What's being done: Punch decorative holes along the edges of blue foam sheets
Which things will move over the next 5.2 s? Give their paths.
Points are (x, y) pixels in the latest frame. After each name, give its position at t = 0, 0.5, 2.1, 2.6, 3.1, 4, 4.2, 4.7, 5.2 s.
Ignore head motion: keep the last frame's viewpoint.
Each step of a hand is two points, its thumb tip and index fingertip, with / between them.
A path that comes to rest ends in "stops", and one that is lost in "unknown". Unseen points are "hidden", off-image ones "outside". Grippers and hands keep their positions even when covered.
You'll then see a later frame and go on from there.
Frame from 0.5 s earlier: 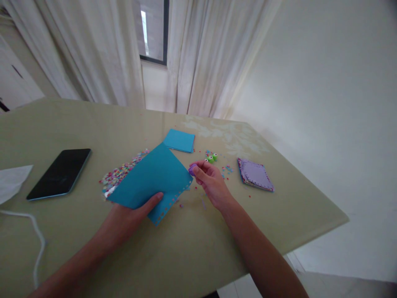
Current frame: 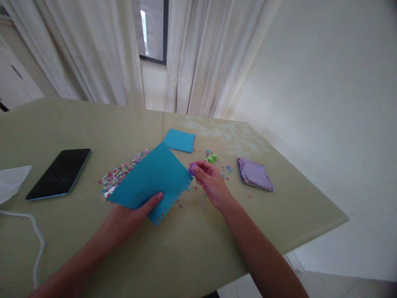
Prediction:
blue foam sheet with punched edge: (153, 181) (153, 182) hidden (154, 176) (151, 173) (110, 157) (118, 159) (144, 169) (148, 172)
purple craft punch: (193, 168) (193, 168) (187, 181) (186, 181) (191, 174) (195, 169) stops
red craft punch: hidden hidden hidden hidden hidden (157, 179) (161, 180) (189, 168) (185, 173)
right hand: (191, 166)/(190, 166) (191, 167)/(190, 167) (183, 181)/(183, 182) (181, 183)/(183, 184) (187, 174)/(188, 171) (175, 180)/(169, 170) (163, 188)/(158, 180) (185, 172)/(186, 165) (178, 182)/(183, 169)

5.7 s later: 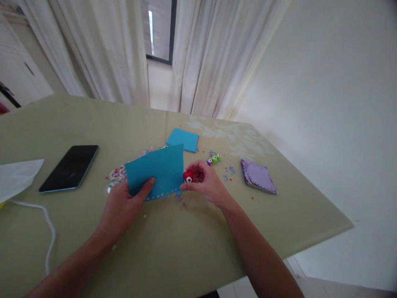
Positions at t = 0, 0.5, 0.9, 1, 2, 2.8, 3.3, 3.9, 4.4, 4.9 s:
blue foam sheet with punched edge: (157, 172) (161, 175) (156, 172) (157, 172) (155, 171) (156, 172) (153, 168) (128, 154) (135, 157) (147, 163)
purple craft punch: hidden hidden hidden hidden hidden hidden hidden hidden (178, 171) (191, 167)
left hand: (155, 180)/(147, 191) (158, 181)/(153, 188) (156, 179)/(152, 183) (156, 179)/(153, 181) (155, 177)/(152, 182) (156, 177)/(152, 182) (152, 176)/(149, 184) (136, 167)/(131, 162) (146, 171)/(139, 169) (150, 172)/(146, 175)
right hand: (180, 188)/(187, 171) (181, 184)/(184, 175) (181, 180)/(183, 178) (179, 181)/(181, 180) (177, 184)/(180, 182) (177, 182)/(180, 183) (184, 173)/(185, 169) (191, 173)/(185, 164) (178, 176)/(174, 169) (186, 169)/(188, 163)

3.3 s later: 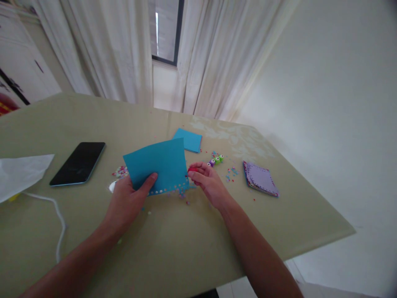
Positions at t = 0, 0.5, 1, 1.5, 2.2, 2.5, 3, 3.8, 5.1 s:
blue foam sheet with punched edge: (158, 166) (135, 152) (140, 155) (153, 161) (161, 170) (164, 173) (163, 171) (165, 173) hidden
purple craft punch: hidden hidden (181, 170) (195, 167) (193, 171) (191, 172) (190, 172) (189, 174) (192, 171)
left hand: (157, 174)/(153, 182) (142, 165)/(137, 160) (151, 169)/(144, 167) (155, 170)/(150, 173) (161, 177)/(154, 182) (162, 178)/(156, 182) (162, 177)/(158, 176) (164, 178)/(160, 178) unknown
right hand: (187, 173)/(188, 168) (193, 173)/(188, 163) (181, 175)/(177, 168) (190, 168)/(191, 163) (183, 178)/(188, 166) (184, 177)/(189, 167) (189, 166)/(188, 170) (186, 170)/(186, 174) (190, 168)/(188, 166)

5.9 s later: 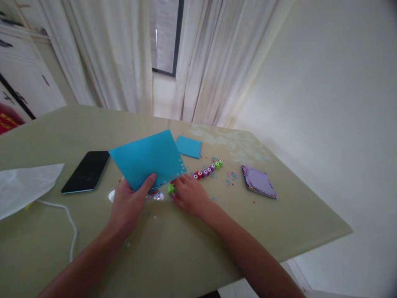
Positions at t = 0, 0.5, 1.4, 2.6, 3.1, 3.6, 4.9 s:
blue foam sheet with punched edge: (149, 160) (162, 169) (167, 175) (165, 172) (135, 156) (141, 157) (165, 175)
green craft punch: (172, 190) (200, 170) (196, 173) (200, 170) (188, 181) hidden (194, 181)
red craft punch: (168, 174) (168, 174) (168, 174) (168, 174) (168, 174) hidden (199, 169)
left hand: (157, 174)/(153, 177) (166, 183)/(158, 196) (170, 187)/(165, 191) (168, 185)/(162, 191) (147, 170)/(140, 171) (145, 170)/(144, 174) (167, 182)/(160, 191)
right hand: (174, 192)/(170, 184) (199, 169)/(198, 167) (194, 169)/(194, 175) (199, 166)/(196, 163) (188, 183)/(185, 177) (171, 183)/(168, 181) (193, 169)/(193, 168)

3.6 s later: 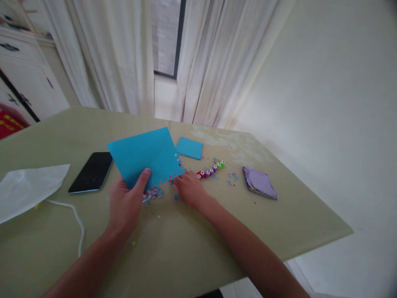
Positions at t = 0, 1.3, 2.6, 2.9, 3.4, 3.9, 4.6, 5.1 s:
blue foam sheet with punched edge: (146, 157) (169, 175) (172, 177) (173, 178) (176, 179) (173, 178) stops
left hand: (150, 170)/(148, 174) (171, 182)/(164, 190) (171, 183)/(165, 193) (172, 185)/(166, 193) (174, 187)/(163, 200) (173, 185)/(167, 193) (171, 184)/(166, 187) (173, 185)/(168, 187)
right hand: (174, 183)/(171, 181) (196, 169)/(195, 169) (195, 170)/(195, 171) (197, 168)/(195, 171) (203, 163)/(198, 171) (198, 167)/(195, 176) (192, 175)/(191, 172) (192, 173)/(192, 174)

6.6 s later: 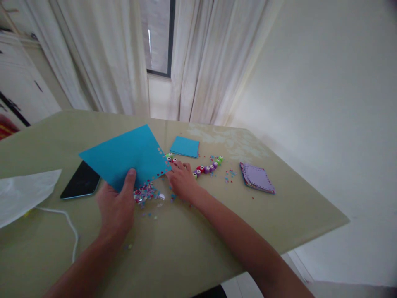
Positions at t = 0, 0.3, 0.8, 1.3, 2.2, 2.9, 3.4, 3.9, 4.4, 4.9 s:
blue foam sheet with punched edge: (128, 157) (137, 159) (163, 176) (163, 176) (168, 179) stops
left hand: (136, 169)/(134, 173) (143, 172)/(141, 180) (163, 182)/(157, 193) (163, 184)/(156, 196) (165, 185)/(160, 194) (167, 186)/(162, 192) (167, 186)/(162, 194) (167, 184)/(162, 189) stops
right hand: (171, 176)/(165, 173) (180, 179)/(177, 178) (201, 162)/(197, 166) (189, 176)/(190, 167) (187, 181)/(192, 169) (192, 174)/(191, 174) (189, 173)/(190, 174) (189, 172)/(191, 166) (190, 170)/(192, 169) (193, 169)/(191, 168)

